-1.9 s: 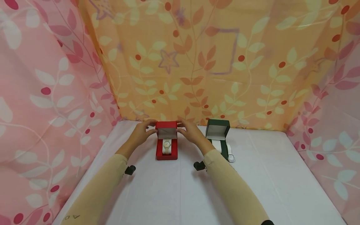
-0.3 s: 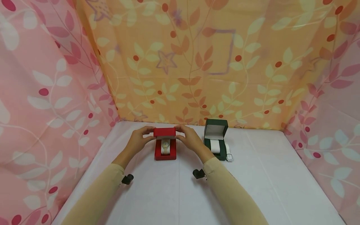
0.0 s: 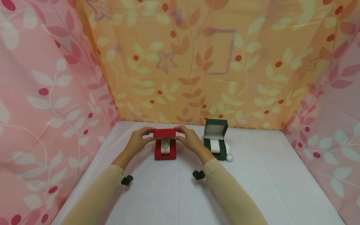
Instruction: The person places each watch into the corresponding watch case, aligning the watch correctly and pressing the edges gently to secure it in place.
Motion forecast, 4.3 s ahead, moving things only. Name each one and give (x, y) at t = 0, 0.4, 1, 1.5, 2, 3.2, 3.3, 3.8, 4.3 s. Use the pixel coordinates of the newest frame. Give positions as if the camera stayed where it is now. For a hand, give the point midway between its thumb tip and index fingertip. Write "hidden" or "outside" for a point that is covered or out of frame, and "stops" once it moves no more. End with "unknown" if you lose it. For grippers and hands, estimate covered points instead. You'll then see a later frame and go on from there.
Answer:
left hand: (154, 134) (154, 136) (154, 138) (154, 139) (154, 141) (155, 143) stops
right hand: (173, 133) (173, 135) (174, 137) (174, 139) (174, 139) (174, 142) stops

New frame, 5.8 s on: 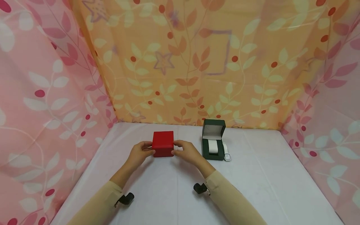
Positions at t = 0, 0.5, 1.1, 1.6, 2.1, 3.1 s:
left hand: (153, 147) (153, 144) (162, 144) (183, 149) (199, 150) (210, 145)
right hand: (171, 147) (176, 149) (189, 151) (204, 150) (216, 148) (232, 146)

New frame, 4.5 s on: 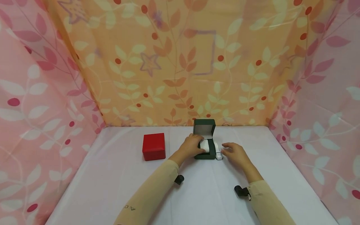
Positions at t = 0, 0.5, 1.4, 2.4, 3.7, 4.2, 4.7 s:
white watch cushion: (205, 146) (204, 146) (205, 147) (204, 146) (199, 144) (192, 147) (186, 150)
white watch with square silver face: (218, 154) (218, 154) (218, 154) (219, 154) (217, 151) (211, 152) (202, 153)
left hand: (204, 146) (204, 146) (204, 147) (204, 146) (199, 145) (192, 148) (185, 151)
right hand: (222, 148) (221, 151) (219, 152) (220, 153) (219, 150) (211, 151) (202, 152)

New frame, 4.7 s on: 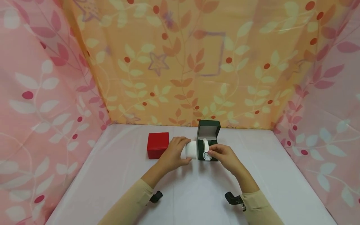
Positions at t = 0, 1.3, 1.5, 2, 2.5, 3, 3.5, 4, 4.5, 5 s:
white watch with square silver face: (207, 154) (198, 152) (197, 152) (195, 149) (193, 149) (193, 150) (193, 149) (193, 147) stops
right hand: (207, 152) (197, 149) (197, 148) (197, 148) (195, 147) (194, 146) (195, 146) (195, 145) (195, 153) (195, 154)

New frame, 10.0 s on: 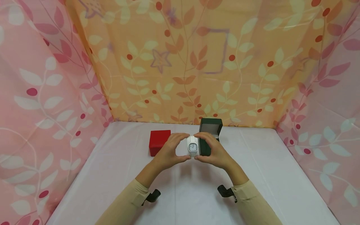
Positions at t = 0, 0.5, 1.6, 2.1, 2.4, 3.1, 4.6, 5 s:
white watch cushion: (193, 147) (193, 145) (192, 145) (192, 145) (192, 145) (195, 146) (208, 146) (212, 144)
white watch with square silver face: (192, 148) (193, 147) (193, 146) (192, 145) (193, 144) (196, 146) (208, 144) (212, 143)
left hand: (190, 148) (189, 147) (189, 147) (188, 147) (189, 147) (192, 148) (205, 147) (208, 144)
right hand: (194, 148) (195, 147) (191, 148) (191, 146) (192, 145) (196, 147) (212, 147) (216, 145)

